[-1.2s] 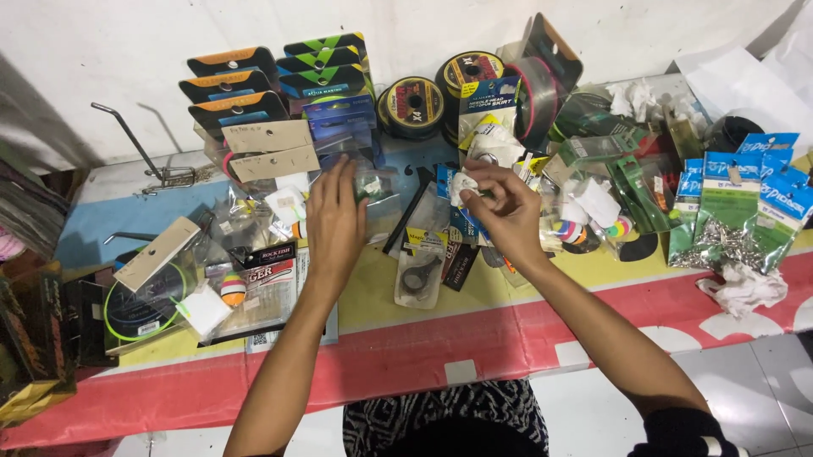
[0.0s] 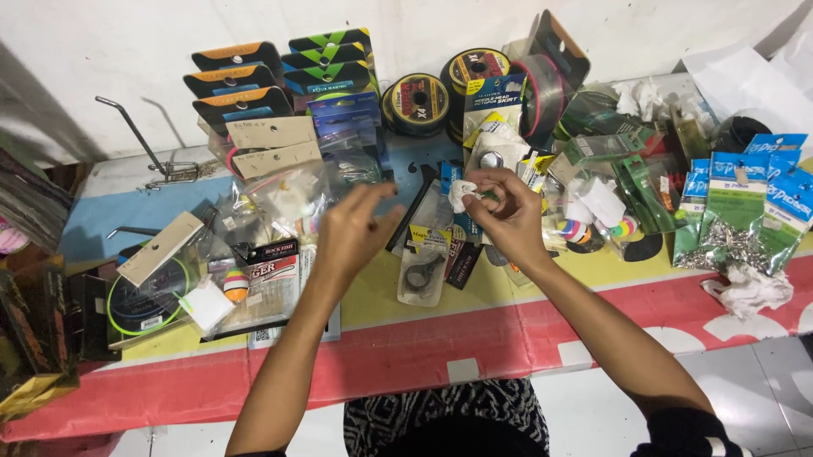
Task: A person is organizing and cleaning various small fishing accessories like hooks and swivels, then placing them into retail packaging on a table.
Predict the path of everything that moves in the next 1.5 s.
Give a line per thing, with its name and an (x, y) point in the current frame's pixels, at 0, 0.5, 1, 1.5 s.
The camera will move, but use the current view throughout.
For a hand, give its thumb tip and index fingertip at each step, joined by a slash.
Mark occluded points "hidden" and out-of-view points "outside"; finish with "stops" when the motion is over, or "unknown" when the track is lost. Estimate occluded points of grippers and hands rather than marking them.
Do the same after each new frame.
clear packet with yellow header holding a black ring: (422, 268) (419, 295) (424, 316) (425, 316)
left hand: (406, 213)/(397, 192) (410, 261)/(404, 240) (429, 311)/(422, 273) (434, 335)/(452, 274)
right hand: (465, 197)/(471, 173) (466, 198)/(469, 179) (462, 200)/(467, 180) (460, 203)/(462, 187)

